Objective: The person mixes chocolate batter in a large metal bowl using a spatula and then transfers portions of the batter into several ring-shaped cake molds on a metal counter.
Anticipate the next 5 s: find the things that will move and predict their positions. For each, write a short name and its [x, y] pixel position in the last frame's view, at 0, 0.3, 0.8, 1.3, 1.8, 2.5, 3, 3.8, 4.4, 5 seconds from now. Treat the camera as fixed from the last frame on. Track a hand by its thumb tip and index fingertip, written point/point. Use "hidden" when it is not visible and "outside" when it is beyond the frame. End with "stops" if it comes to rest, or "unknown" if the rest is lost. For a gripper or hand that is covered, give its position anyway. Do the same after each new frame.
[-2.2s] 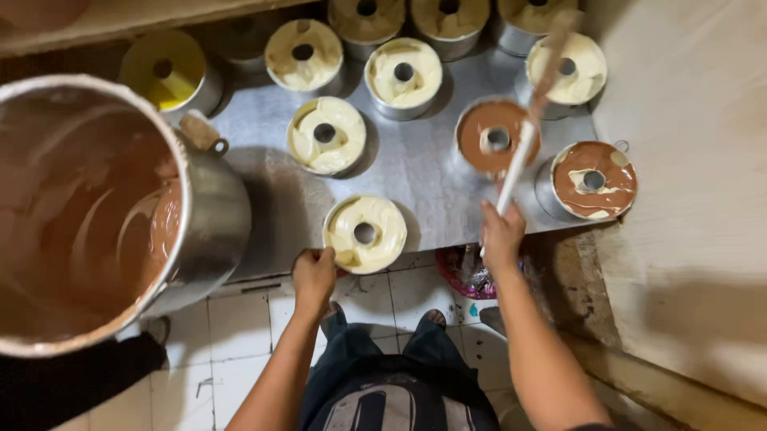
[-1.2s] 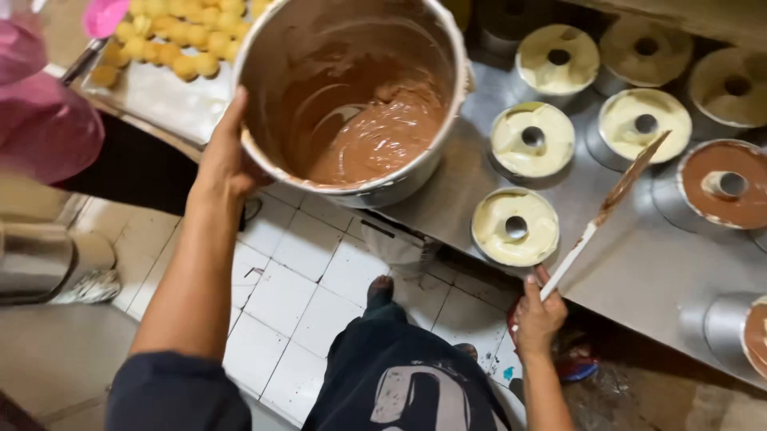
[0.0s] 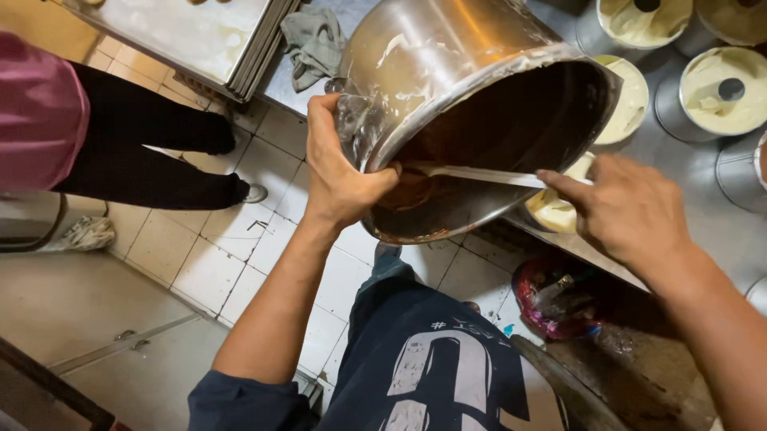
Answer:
large metal mixing bowl: [479, 114] [484, 113] [465, 106] [419, 93] [423, 100] [419, 104] [418, 105] [418, 102] [481, 121] [491, 121]
white long-handled spatula: [497, 176] [475, 223] [468, 235] [614, 250] [589, 258] [586, 272] [605, 291] [685, 310] [523, 159] [476, 235]
left hand: [394, 163]/[347, 106] [413, 168]/[365, 111] [438, 127]/[365, 92] [372, 85]/[319, 81] [381, 82]/[324, 79] [381, 83]/[328, 78] [386, 82]/[334, 76] [387, 85]/[336, 76] [447, 129]/[374, 87] [453, 140]/[373, 98]
right hand: [572, 198]/[543, 174] [523, 272]/[517, 255] [519, 296]/[498, 282] [647, 344]/[652, 326] [638, 327]/[639, 312] [637, 354]/[643, 338] [648, 374]/[655, 361] [717, 401]/[729, 392] [601, 217]/[586, 182] [527, 275]/[512, 274]

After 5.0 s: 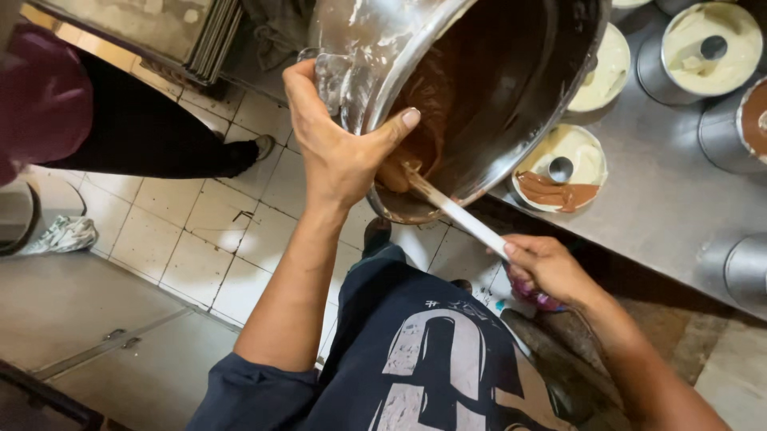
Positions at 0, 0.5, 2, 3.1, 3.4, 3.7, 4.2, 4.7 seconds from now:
large metal mixing bowl: [461, 90] [419, 86] [365, 52] [326, 54] stops
white long-handled spatula: [455, 212] [528, 202] [596, 240] [646, 248] [665, 250] [642, 256] [608, 258] [680, 285]
ring cake mold with cream batter: [560, 170] [560, 170] [560, 170] [561, 168] [563, 171] [544, 176] stops
left hand: [414, 109]/[326, 67] [351, 65]/[285, 54] outside [510, 189]/[504, 174] [514, 179]/[513, 161] [522, 150]/[522, 141] [521, 131]/[539, 129] [538, 135]/[541, 129]
right hand: [508, 249]/[493, 250] [581, 283]/[557, 278] [668, 303]/[670, 297] [754, 318]/[756, 297] outside [735, 307]/[738, 289] [670, 299]/[679, 287] outside

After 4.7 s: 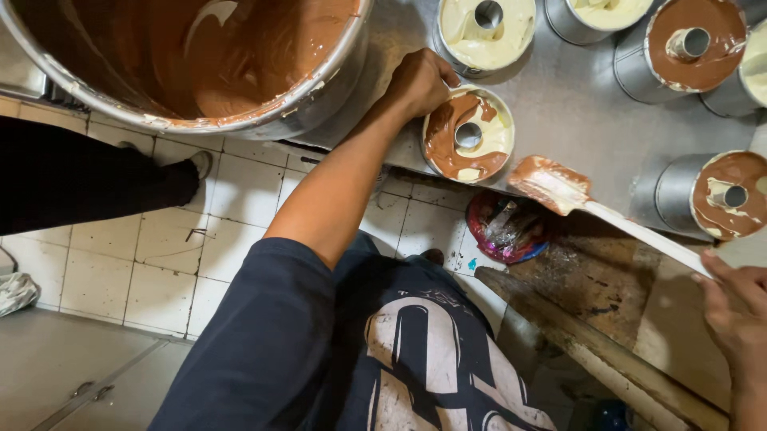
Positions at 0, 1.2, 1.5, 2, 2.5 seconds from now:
white long-handled spatula: [617, 220] [576, 195] [546, 200] [531, 196] [513, 209]
ring cake mold with cream batter: [467, 135] [482, 132] [484, 133] [491, 126] [494, 125]
left hand: [456, 96]/[458, 89] [434, 160]/[428, 155] [441, 130]/[436, 127] [453, 133]/[440, 141] [422, 147]/[428, 144]
right hand: [701, 272]/[708, 253] [644, 260]/[650, 245] [590, 275]/[595, 262] [585, 259]/[590, 242] [554, 267]/[562, 253]

